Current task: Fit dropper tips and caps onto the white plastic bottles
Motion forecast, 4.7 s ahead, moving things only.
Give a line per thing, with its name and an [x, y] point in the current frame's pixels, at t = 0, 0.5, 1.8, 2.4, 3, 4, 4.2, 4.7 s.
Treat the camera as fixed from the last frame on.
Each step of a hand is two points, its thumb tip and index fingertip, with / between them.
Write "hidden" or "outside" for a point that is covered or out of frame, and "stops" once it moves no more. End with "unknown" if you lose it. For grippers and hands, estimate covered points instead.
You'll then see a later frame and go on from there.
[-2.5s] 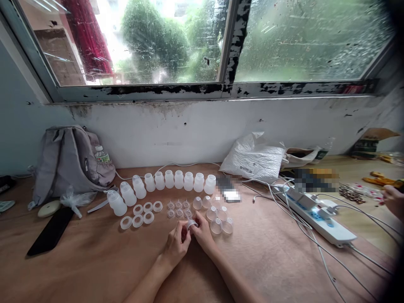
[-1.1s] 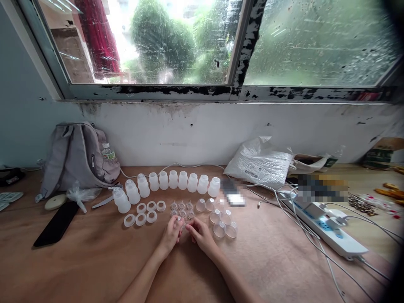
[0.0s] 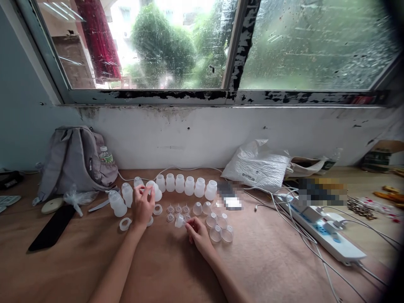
white plastic bottle: [153, 192] [171, 226] [175, 235] [174, 234] [167, 226] [177, 247] [179, 240] [178, 234]
white screw ring with clear tip: [180, 221] [185, 219] [188, 229] [186, 227] [178, 217] [187, 227] stops
left hand: [154, 191]/[154, 188] [175, 230]/[169, 214] [176, 245]/[179, 225] [178, 239]/[177, 223] [172, 229]/[169, 216] [182, 239]/[189, 242] [188, 246]/[188, 236] [183, 243]/[181, 223]
right hand: [186, 223]/[189, 227] [192, 219]/[193, 220] [194, 219]/[200, 232] [186, 227]/[185, 225] [193, 222]/[189, 216] [190, 226]/[184, 220] [190, 228]/[185, 219] [215, 231]/[212, 225]

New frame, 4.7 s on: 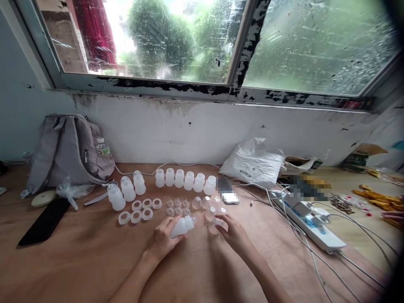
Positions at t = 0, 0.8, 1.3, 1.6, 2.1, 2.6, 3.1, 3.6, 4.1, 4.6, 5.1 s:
white plastic bottle: [179, 228] [171, 222] [174, 226] [174, 229] [181, 221] [179, 225] [182, 227] [152, 182] stops
white screw ring with clear tip: [189, 223] [182, 215] [185, 219] [186, 222] [189, 213] [180, 217] [182, 216] [152, 173] stops
white screw ring: [147, 214] [147, 214] [147, 214] [147, 214] [147, 214] [147, 214] [147, 214] [147, 214] [147, 214] [148, 214] [168, 218]
clear silicone tip: [186, 212] [186, 212] [186, 212] [186, 212] [186, 212] [186, 212] [186, 212] [186, 212] [186, 212] [186, 212] [180, 230]
clear plastic cap: [215, 226] [187, 211] [190, 216] [190, 220] [192, 210] [180, 214] [182, 213] [152, 170] stops
left hand: [184, 236]/[182, 217] [176, 228]/[174, 212] [179, 232]/[176, 215] [179, 234]/[177, 218] [182, 228]/[179, 213] [185, 235]/[178, 216] [182, 212]/[182, 206] [157, 168]/[153, 166] [153, 168]/[150, 165] [150, 218]/[149, 215] [168, 223]/[168, 213]
right hand: [216, 224]/[212, 219] [193, 211]/[192, 206] [194, 215]/[192, 210] [192, 218]/[191, 216] [195, 216]/[193, 203] [202, 211]/[196, 205] [200, 211]/[197, 209] [198, 214]/[195, 213] [197, 214]/[194, 214] [189, 222]/[184, 214] [185, 237]/[179, 238]

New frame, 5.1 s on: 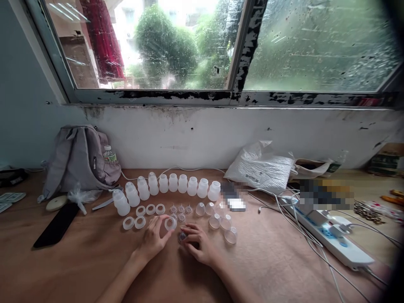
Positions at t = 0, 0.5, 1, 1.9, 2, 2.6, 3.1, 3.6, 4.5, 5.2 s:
white plastic bottle: [163, 183] [163, 183] [163, 183] [163, 183] [163, 183] [163, 183] [163, 183] [163, 183] [168, 208] [180, 229]
white screw ring: [170, 224] [182, 237] [188, 230] [191, 230] [191, 230] [180, 228] [180, 230] [187, 218] [190, 217] [193, 219]
clear silicone tip: [182, 237] [182, 237] [187, 229] [191, 231] [191, 231] [182, 228] [181, 231] [190, 222] [194, 220] [198, 219]
left hand: [170, 229]/[170, 219] [185, 246]/[186, 230] [185, 223]/[188, 226] [188, 235]/[191, 229] [188, 235]/[192, 230] [180, 224]/[182, 226] [178, 220]/[182, 230] [180, 204]/[180, 204] [168, 210]/[171, 207] [179, 234]/[179, 218]
right hand: [187, 244]/[181, 245] [194, 228]/[190, 232] [193, 232]/[189, 226] [194, 232]/[198, 233] [194, 232]/[197, 233] [191, 229]/[187, 226] [186, 232]/[186, 242] [194, 225]/[194, 235] [198, 221]/[194, 226] [202, 218]/[200, 219]

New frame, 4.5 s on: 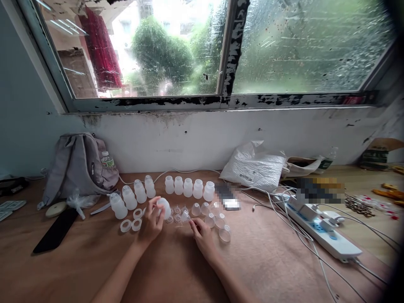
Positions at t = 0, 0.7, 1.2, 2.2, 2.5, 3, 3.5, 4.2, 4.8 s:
white plastic bottle: [163, 209] [174, 229] [174, 228] [169, 231] [169, 231] [169, 232] [168, 233] [175, 236] [173, 230]
white screw ring: [185, 217] [187, 218] [185, 223] [184, 225] [184, 226] [183, 227] [182, 229] [186, 227] [183, 222]
left hand: [162, 210]/[165, 208] [174, 234]/[174, 218] [174, 234]/[173, 220] [174, 236]/[171, 224] [173, 238]/[170, 224] [173, 239]/[171, 225] [174, 238]/[172, 227] [182, 245]/[179, 235] [175, 235]/[172, 220]
right hand: [191, 221]/[188, 226] [195, 217]/[194, 219] [194, 219]/[192, 223] [192, 222]/[191, 223] [191, 224]/[191, 224] [191, 224]/[192, 228] [186, 232]/[184, 217] [187, 231]/[184, 219] [204, 219]/[202, 208]

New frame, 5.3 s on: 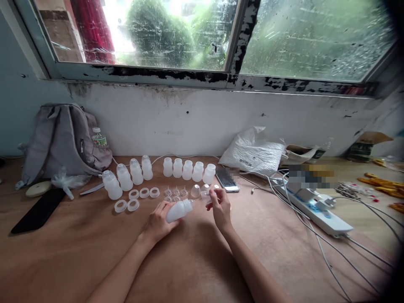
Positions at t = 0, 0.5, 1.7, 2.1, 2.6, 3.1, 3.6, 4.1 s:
white plastic bottle: [176, 211] [177, 212] [183, 214] [179, 208] [182, 210] [167, 178] [158, 168] [158, 167]
white screw ring: [187, 205] [190, 207] [194, 207] [184, 196] [182, 199] [166, 167] [158, 160] [157, 159]
clear silicone tip: [192, 203] [195, 205] hidden [186, 191] [183, 195] [165, 162] hidden hidden
clear plastic cap: [211, 195] [197, 204] [199, 204] [186, 191] [183, 195] [165, 162] [158, 157] [157, 156]
left hand: [179, 219]/[178, 204] [179, 220]/[179, 205] [185, 220]/[183, 207] [180, 214]/[180, 202] [184, 204]/[181, 185] [170, 166]/[166, 160] [162, 159]/[159, 155] [162, 157]/[159, 149]
right hand: [211, 190]/[211, 193] [200, 196]/[196, 200] [198, 197]/[196, 201] [202, 194]/[192, 190] [202, 195]/[195, 194] [200, 195]/[195, 195] [196, 196]/[192, 197] [195, 197]/[191, 197]

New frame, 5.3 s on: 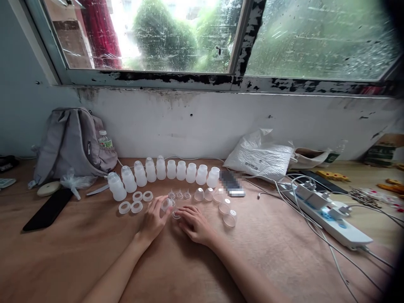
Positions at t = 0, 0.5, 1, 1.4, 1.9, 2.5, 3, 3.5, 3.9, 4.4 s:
white screw ring: [167, 205] [176, 213] [177, 217] [177, 217] [181, 216] [186, 216] [185, 216] [185, 217] [176, 213] [186, 202]
clear silicone tip: [176, 215] [176, 215] [177, 217] [177, 217] [180, 216] [186, 217] [185, 217] [185, 218] [178, 212] [189, 204]
left hand: [169, 207]/[170, 197] [180, 218]/[180, 206] [181, 223]/[181, 210] [181, 222]/[180, 209] [177, 210]/[179, 213] [182, 222]/[187, 212] [181, 222]/[185, 214] [179, 220]/[184, 213] [174, 209]/[177, 204] [168, 192]/[169, 187]
right hand: [183, 225]/[174, 214] [193, 214]/[184, 210] [191, 214]/[184, 210] [192, 214]/[185, 210] [185, 219]/[181, 212] [190, 217]/[190, 215] [188, 218]/[189, 217] [186, 217]/[187, 218] [187, 211]/[182, 207] [193, 205]/[192, 210]

